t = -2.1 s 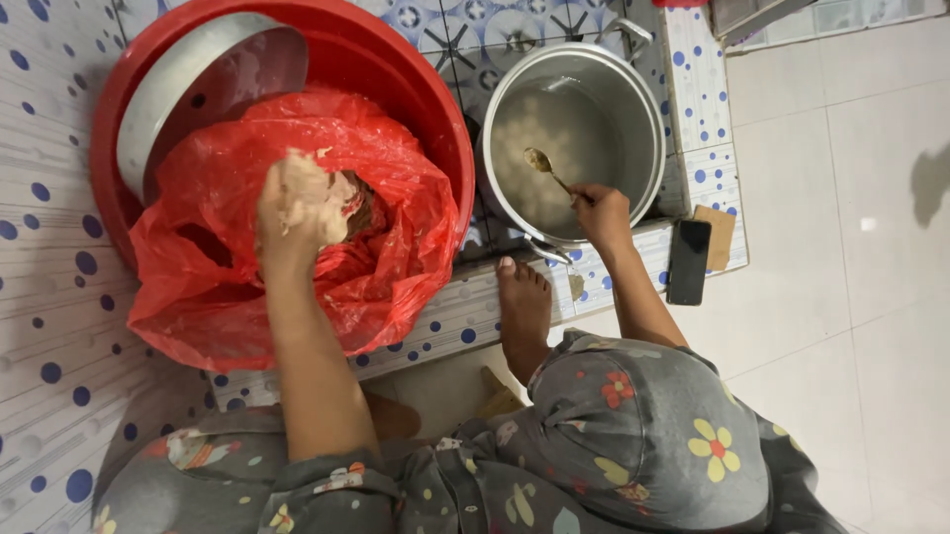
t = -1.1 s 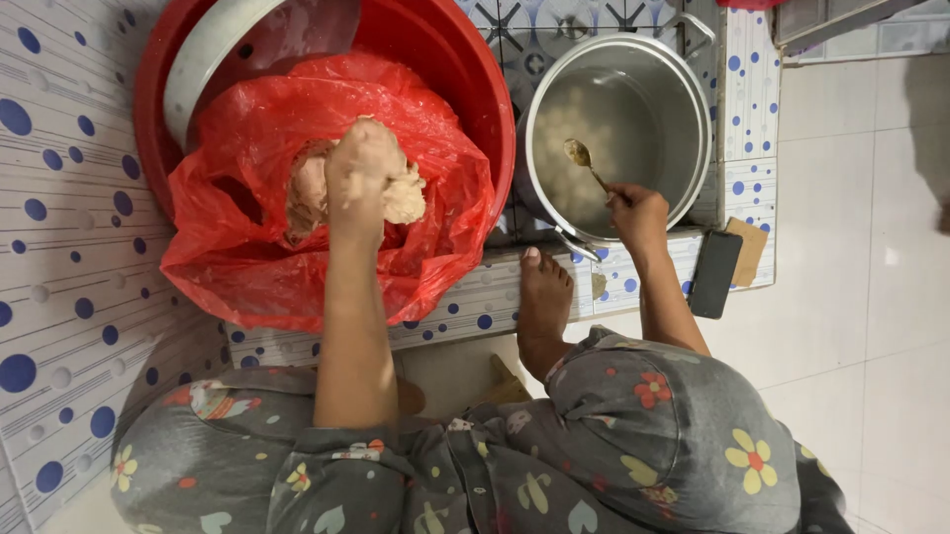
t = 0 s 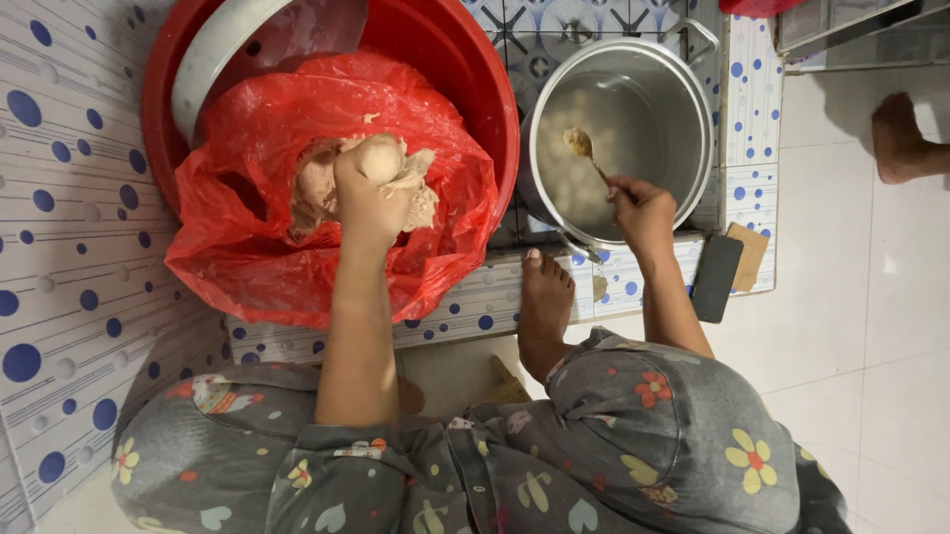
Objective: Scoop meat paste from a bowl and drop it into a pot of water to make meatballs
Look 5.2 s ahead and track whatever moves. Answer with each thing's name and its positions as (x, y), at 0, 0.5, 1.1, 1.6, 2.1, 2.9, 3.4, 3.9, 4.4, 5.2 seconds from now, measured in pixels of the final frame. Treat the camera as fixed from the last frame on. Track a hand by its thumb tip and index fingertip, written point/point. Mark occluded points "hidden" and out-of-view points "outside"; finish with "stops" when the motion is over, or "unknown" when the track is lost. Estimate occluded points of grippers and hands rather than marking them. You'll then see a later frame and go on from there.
gold metal spoon: (592, 160) (511, 126) (430, 167) (545, 143) (588, 149) (592, 164) (592, 162) (590, 161) (589, 161) (515, 125)
handful of meat paste: (398, 181) (402, 167) (404, 191) (384, 172) (335, 190) (364, 172) (386, 165) (395, 174) (393, 171) (410, 171)
pale meatball: hidden hidden (388, 157) (516, 119) hidden hidden hidden hidden hidden hidden
left hand: (432, 158)/(408, 160) (458, 160)/(422, 119) (426, 166)/(421, 162) (397, 160)/(385, 151) (349, 204)/(332, 195) (379, 135)/(366, 132) (356, 121)/(396, 152) (427, 149)/(403, 162) (430, 156)/(407, 145) (442, 161)/(426, 148)
right hand: (613, 192)/(607, 183) (552, 169)/(535, 153) (477, 201)/(459, 186) (580, 179)/(566, 163) (607, 173)/(601, 166) (613, 193)/(604, 184) (615, 193)/(607, 183) (613, 190)/(605, 182) (611, 191)/(605, 182) (558, 166)/(541, 152)

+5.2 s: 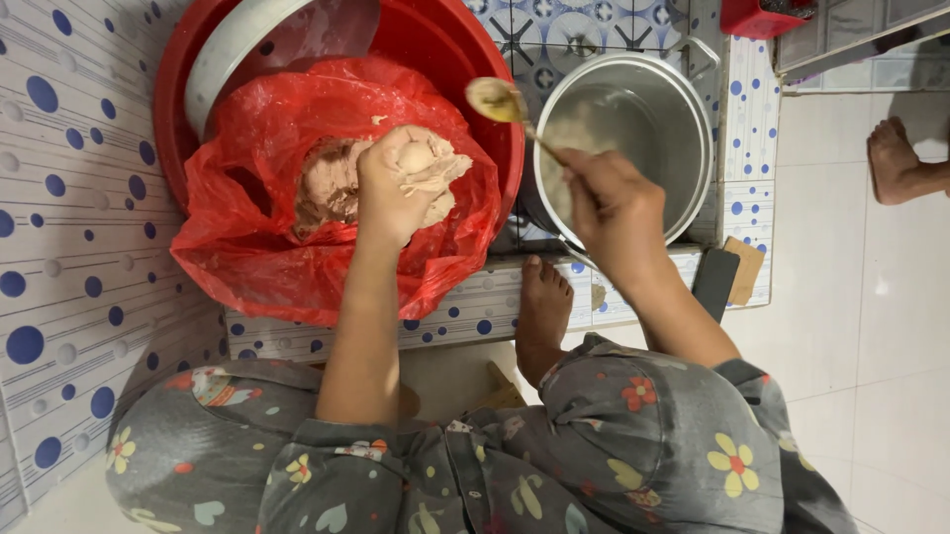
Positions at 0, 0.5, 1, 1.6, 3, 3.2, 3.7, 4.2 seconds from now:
gold metal spoon: (527, 131) (446, 170) (541, 167) (561, 156) (510, 181) stops
handful of meat paste: (422, 172) (420, 194) (399, 171) (414, 181) (417, 165) stops
pale meatball: (416, 156) (411, 160) (509, 140) hidden hidden hidden hidden hidden
left hand: (453, 164)/(438, 150) (424, 168)/(426, 166) (416, 175)/(411, 179) (440, 143)/(415, 159) (439, 145)/(430, 147) (436, 153)/(428, 149) (442, 144)/(428, 146) (443, 140)/(434, 135)
right hand: (568, 171)/(552, 157) (498, 211)/(478, 197) (577, 202)/(565, 185) (586, 190)/(578, 175) (547, 212)/(536, 201) stops

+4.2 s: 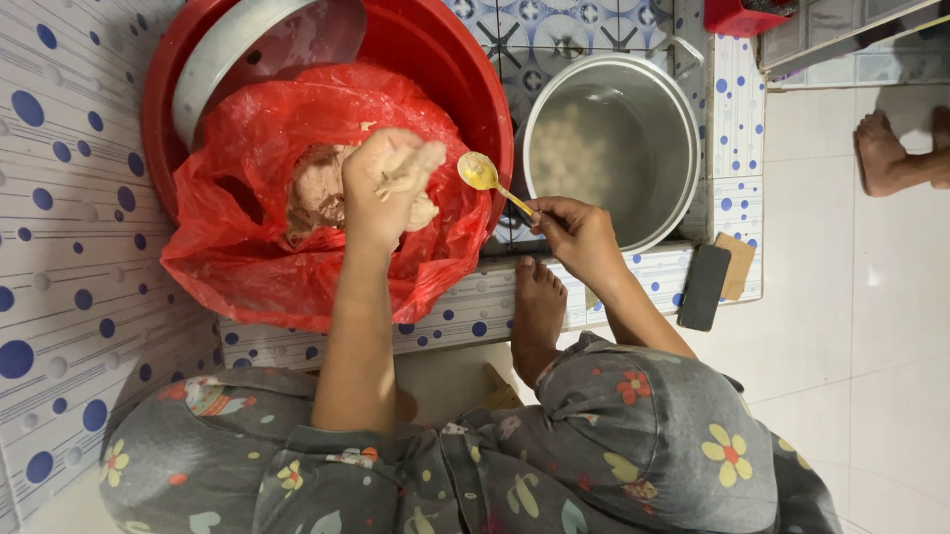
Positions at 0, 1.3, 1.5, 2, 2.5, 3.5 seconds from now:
gold metal spoon: (500, 188) (447, 178) (453, 192) (576, 168) (548, 165) (568, 247)
handful of meat paste: (407, 178) (422, 205) (417, 218) (401, 190) (414, 192) (291, 250)
pale meatball: hidden (406, 171) (427, 181) (559, 151) hidden hidden
left hand: (431, 150)/(421, 146) (450, 182)/(438, 175) (429, 200)/(424, 191) (413, 173)/(406, 176) (436, 156)/(403, 182) (317, 213)/(288, 245)
right hand: (538, 217)/(527, 206) (497, 213)/(481, 202) (494, 215)/(481, 208) (594, 193)/(591, 184) (574, 197)/(568, 181) (617, 280)/(604, 264)

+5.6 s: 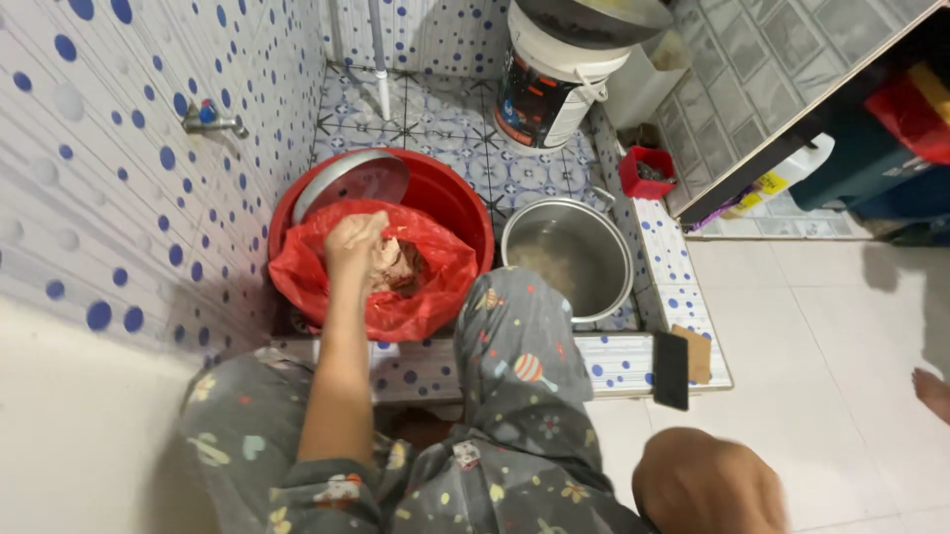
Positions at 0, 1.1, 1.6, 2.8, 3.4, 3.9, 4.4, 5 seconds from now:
gold metal spoon: hidden (518, 211) (457, 202) (534, 259) (444, 255) (463, 245) (462, 253) (446, 272)
handful of meat paste: (371, 243) (420, 242) (427, 244) (400, 253) (412, 232) (382, 232) (394, 238) (397, 230)
pale meatball: hidden (410, 219) (431, 223) hidden hidden hidden hidden hidden
left hand: (384, 224)/(378, 216) (439, 237)/(432, 226) (453, 236)/(437, 224) (412, 244)/(405, 248) (436, 225)/(425, 219) (393, 210)/(387, 210) (401, 215)/(404, 226) (398, 204)/(409, 228)
right hand: (756, 529)/outside (533, 244)/(525, 238) (487, 230)/(481, 220) (546, 272)/(541, 266) (469, 265)/(461, 260) (484, 263)/(476, 256) (482, 273)/(476, 265) (467, 290)/(460, 283)

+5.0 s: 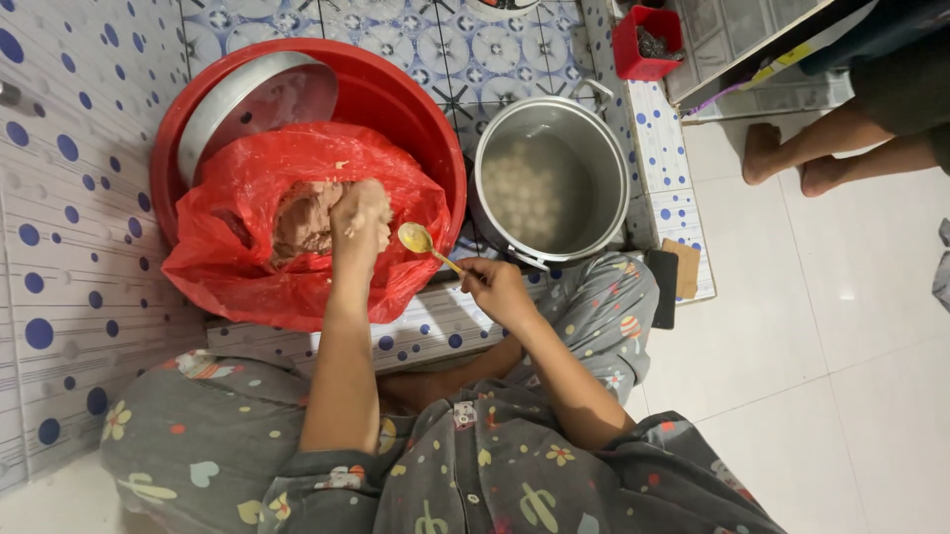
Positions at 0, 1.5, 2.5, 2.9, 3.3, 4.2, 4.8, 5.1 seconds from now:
gold metal spoon: (436, 254) (398, 212) (522, 193) (433, 244) (440, 230) (434, 253) (450, 239) (454, 222)
handful of meat paste: (371, 217) (371, 226) (374, 223) (397, 224) (350, 216) (371, 217) stops
left hand: (367, 182)/(386, 210) (400, 211)/(391, 213) (395, 211)/(381, 221) (415, 208)/(416, 203) (361, 186)/(353, 190) (404, 207)/(387, 216) (408, 209)/(389, 202) (390, 212)/(390, 202)
right hand: (464, 275)/(455, 266) (441, 242)/(424, 229) (538, 215)/(529, 206) (465, 252)/(450, 249) (478, 253)/(464, 244) (468, 277)/(456, 266) (481, 265)/(471, 254) (485, 252)/(475, 240)

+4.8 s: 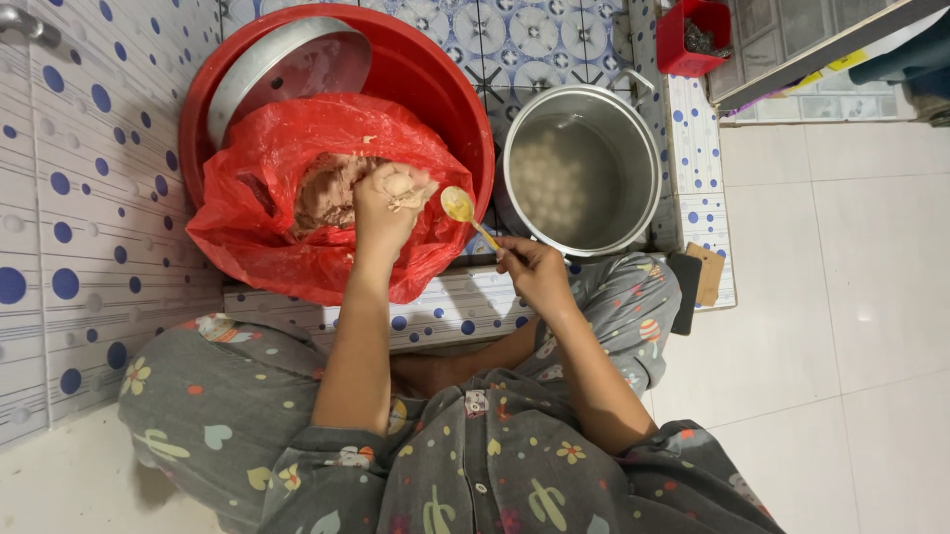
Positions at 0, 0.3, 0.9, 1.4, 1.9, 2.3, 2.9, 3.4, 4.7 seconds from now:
gold metal spoon: (475, 224) (483, 207) (438, 180) (453, 167) (437, 182) (450, 217) (553, 190) (458, 220) (524, 181)
handful of meat paste: (401, 187) (400, 189) (403, 201) (404, 195) (406, 206) (398, 215) (409, 209) (404, 203) (363, 188)
pale meatball: hidden hidden (396, 186) (396, 187) (397, 187) (427, 202) hidden hidden hidden
left hand: (437, 190)/(418, 181) (418, 191)/(419, 181) (439, 194)/(421, 182) (421, 179)/(420, 182) (424, 199)/(429, 190) (423, 218)/(422, 209) (423, 208)/(416, 211) (421, 199)/(405, 183) (379, 198)/(367, 178)
right hand: (504, 253)/(495, 241) (511, 240)/(502, 226) (486, 215)/(471, 201) (494, 209)/(481, 192) (489, 220)/(471, 206) (493, 239)/(479, 229) (566, 212)/(560, 202) (486, 248)/(472, 234) (545, 212)/(542, 196)

